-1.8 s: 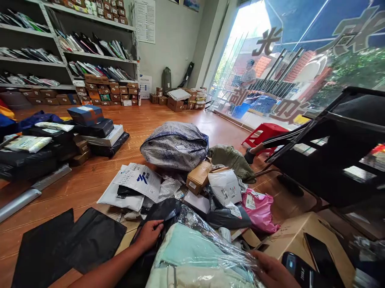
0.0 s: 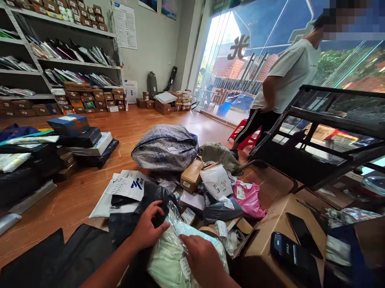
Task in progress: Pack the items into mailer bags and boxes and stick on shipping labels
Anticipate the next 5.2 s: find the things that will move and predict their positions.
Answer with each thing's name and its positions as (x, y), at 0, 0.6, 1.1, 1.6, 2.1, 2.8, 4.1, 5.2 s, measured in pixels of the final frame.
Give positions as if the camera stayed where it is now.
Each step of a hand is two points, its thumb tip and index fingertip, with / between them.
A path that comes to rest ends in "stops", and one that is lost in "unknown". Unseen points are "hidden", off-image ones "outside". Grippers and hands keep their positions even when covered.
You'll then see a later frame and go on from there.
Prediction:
pale green garment in clear plastic: (177, 254) (178, 264) (179, 271) (169, 223) (162, 208) (204, 275) hidden hidden
dark grey plastic mailer bag: (135, 218) (138, 217) (148, 222) (144, 222) (163, 219) (197, 231) (196, 219) (184, 224)
left hand: (166, 224)/(164, 218) (186, 214)/(189, 215) (144, 259)/(141, 236) (157, 241)/(153, 241) (136, 204)/(132, 205) (179, 282)/(211, 270) (188, 241)/(193, 242) (169, 286)/(173, 282)
right hand: (192, 253)/(179, 239) (184, 244)/(180, 221) (186, 237)/(175, 223) (165, 201)/(168, 195) (196, 183)/(195, 183) outside (196, 259)/(194, 256) outside/(193, 287)

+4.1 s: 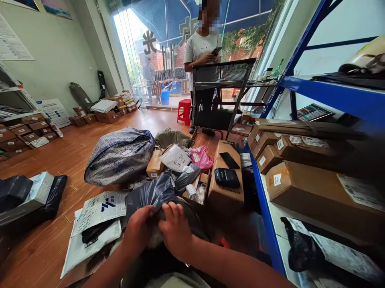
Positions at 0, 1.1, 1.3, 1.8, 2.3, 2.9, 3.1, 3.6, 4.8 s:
dark grey plastic mailer bag: (153, 196) (153, 207) (153, 209) (153, 200) (152, 199) (154, 200) (154, 201) (153, 200) (149, 202)
left hand: (151, 216)/(155, 214) (154, 260)/(158, 254) (155, 262)/(159, 254) (158, 236)/(163, 235) (159, 239)/(164, 235) (151, 252)/(166, 232) (152, 249)/(166, 233) (152, 255)/(167, 233) (156, 250)/(164, 240)
right hand: (163, 224)/(160, 223) (175, 247)/(172, 245) (183, 253)/(175, 245) (155, 275)/(153, 263) (155, 278)/(152, 269) (143, 282)/(146, 278) (142, 280)/(145, 278) (147, 277)/(149, 280) (197, 158)/(198, 158)

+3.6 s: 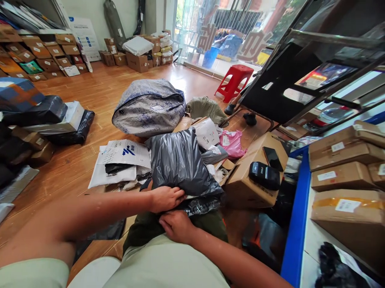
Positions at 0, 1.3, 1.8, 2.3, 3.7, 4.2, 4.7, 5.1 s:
left hand: (169, 208)/(188, 198) (171, 205)/(179, 201) unknown
right hand: (162, 223)/(162, 225) (241, 139)/(241, 139) (238, 137)/(239, 137) (224, 156)/(225, 154) (234, 195)/(234, 194) (233, 198)/(233, 198) (226, 184)/(224, 183) (214, 174)/(214, 171)

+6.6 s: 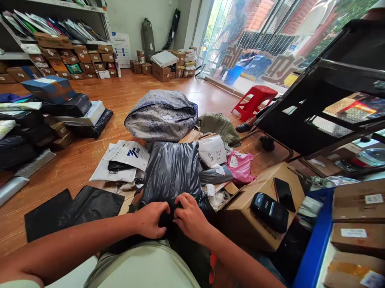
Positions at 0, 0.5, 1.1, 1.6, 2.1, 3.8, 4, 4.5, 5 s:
dark grey plastic mailer bag: (173, 174) (173, 179) (174, 179) (175, 179) (172, 182) (178, 196) (162, 210) stops
white shipping label: (210, 190) (210, 190) (210, 190) (210, 190) (210, 190) hidden (207, 176) (187, 186) (182, 184)
left hand: (163, 229)/(169, 216) (153, 237)/(157, 210) (143, 210)/(147, 212) (148, 200)/(146, 197) (147, 187)/(145, 187) (164, 187)/(167, 166) (174, 168)/(176, 165) (165, 180)/(167, 177) (165, 186)/(165, 183)
right hand: (175, 221)/(176, 219) (177, 223)/(174, 224) (177, 221)/(174, 223) (177, 209)/(177, 205) (184, 204)/(189, 192) unknown

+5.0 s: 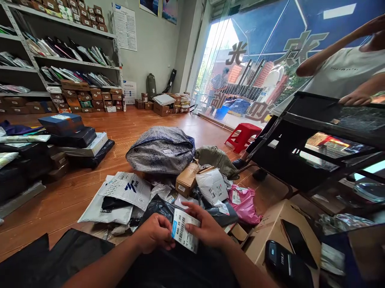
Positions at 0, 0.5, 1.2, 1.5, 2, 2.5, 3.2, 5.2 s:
dark grey plastic mailer bag: (177, 258) (177, 258) (177, 258) (177, 258) (177, 258) (177, 258) (170, 251) (132, 183)
white shipping label: (185, 230) (172, 232) (165, 204) (159, 208) (155, 226) (161, 231) (161, 234) (126, 171)
white label backing paper: hidden hidden (138, 212) (134, 222) (129, 239) (120, 234) (148, 213) (99, 199)
left hand: (171, 238)/(171, 234) (176, 242)/(176, 245) (127, 217)/(121, 214) (128, 228)/(131, 227) (125, 234)/(129, 235) (115, 234)/(118, 235) (149, 217)/(155, 209) (100, 189)/(105, 195)
right hand: (187, 227)/(183, 207) (175, 241)/(176, 240) (175, 207)/(177, 208) (164, 204)/(169, 205) (156, 216)/(166, 212) (165, 223)/(170, 220) (153, 281)/(150, 239) (159, 199)/(161, 200)

